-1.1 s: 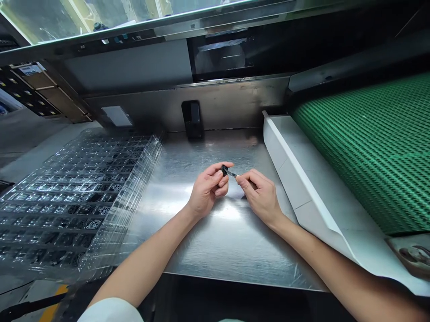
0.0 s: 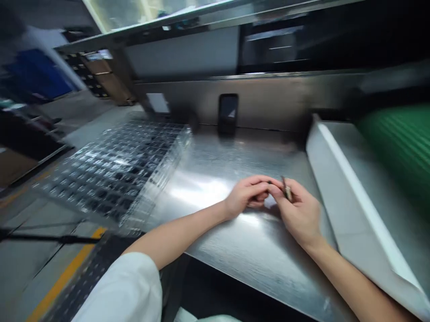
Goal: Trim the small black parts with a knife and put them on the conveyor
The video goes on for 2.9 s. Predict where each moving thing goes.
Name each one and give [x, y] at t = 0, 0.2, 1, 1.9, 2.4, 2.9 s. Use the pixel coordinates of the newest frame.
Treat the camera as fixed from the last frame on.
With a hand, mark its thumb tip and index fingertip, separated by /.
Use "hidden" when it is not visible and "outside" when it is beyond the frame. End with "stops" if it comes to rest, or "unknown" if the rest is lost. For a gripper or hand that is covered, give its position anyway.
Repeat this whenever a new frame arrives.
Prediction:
small knife with a cream handle: [287, 190] [290, 189] [277, 190] hidden hidden [258, 188]
left hand: [275, 187]/[282, 187] [273, 183]/[282, 185] [258, 166]/[253, 176] [69, 173]/[78, 180] [75, 183]/[84, 191] [39, 176]/[50, 168]
right hand: [271, 185]/[273, 194] [270, 184]/[271, 189] [262, 191]/[266, 189] unknown

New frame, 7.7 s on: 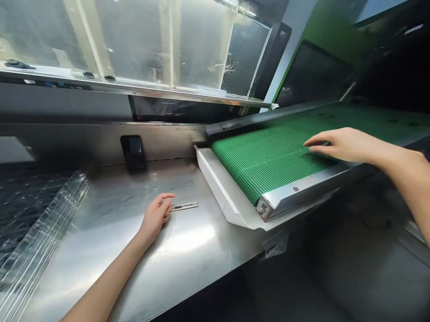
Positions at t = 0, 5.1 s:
left hand: [172, 198]/[173, 197] outside
right hand: [311, 148]/[303, 147] [172, 245]/[177, 238]

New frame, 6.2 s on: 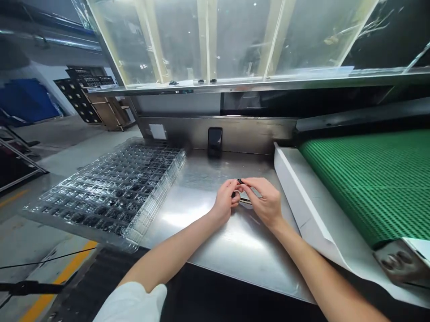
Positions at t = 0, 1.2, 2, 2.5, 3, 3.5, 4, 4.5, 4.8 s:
small knife with a cream handle: [245, 200] [245, 200] [245, 181] [238, 187] stops
small black plastic part: [240, 182] [237, 184] [229, 179] stops
small black plastic part: [234, 194] hidden [223, 190] hidden hidden hidden hidden hidden hidden
left hand: [240, 179]/[238, 186] [238, 182]/[240, 180] [230, 178]/[232, 174] stops
right hand: [244, 185]/[240, 183] [242, 186]/[239, 180] [247, 182]/[244, 182] [241, 186]/[239, 192] stops

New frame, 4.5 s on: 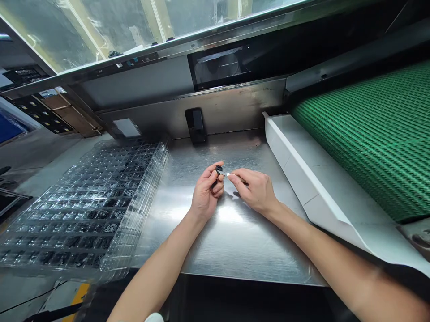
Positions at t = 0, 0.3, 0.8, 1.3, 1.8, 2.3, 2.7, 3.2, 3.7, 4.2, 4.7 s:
small knife with a cream handle: [228, 174] [228, 175] [239, 175] [247, 172] [238, 180] [233, 189] [228, 193] [251, 169] [248, 171] [241, 175] [239, 178]
small black plastic part: [219, 170] [219, 170] [228, 176] [226, 176] [221, 177] [216, 177] [215, 176] hidden hidden hidden hidden
small black plastic part: hidden hidden hidden hidden hidden [217, 190] [217, 190] [231, 174] [228, 176] stops
left hand: [219, 171]/[221, 164] [219, 171]/[221, 164] [229, 175]/[232, 171] [228, 174]/[229, 173] [231, 177]/[230, 177] [216, 175]/[216, 174] [217, 174]/[215, 174] [223, 176]/[222, 174] [229, 177]/[228, 176] [226, 172]/[232, 171] [228, 175]/[232, 170]
right hand: [231, 175]/[232, 181] [231, 174]/[232, 181] [230, 175]/[232, 183] [236, 170]/[240, 179] [234, 180]/[235, 184] [226, 185]/[221, 183] [225, 191]/[216, 188] [233, 171]/[236, 176] [230, 172]/[235, 179] [226, 177]/[234, 187] [229, 176]/[232, 184]

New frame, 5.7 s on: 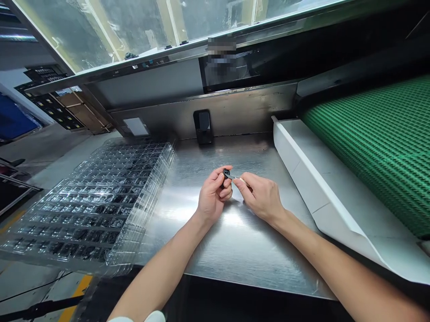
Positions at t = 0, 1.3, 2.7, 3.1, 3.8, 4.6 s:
small knife with a cream handle: [234, 178] [257, 179] [243, 182] [238, 185] [231, 188] [245, 185]
left hand: [226, 174]/[230, 168] [231, 176]/[234, 181] [55, 235]/[64, 223] [53, 229]/[65, 222] [221, 200]/[227, 195] [272, 197]/[274, 194]
right hand: [237, 178]/[247, 190] [234, 180]/[239, 182] [231, 191]/[234, 189] [226, 192]/[229, 190] [240, 199]/[232, 192] unknown

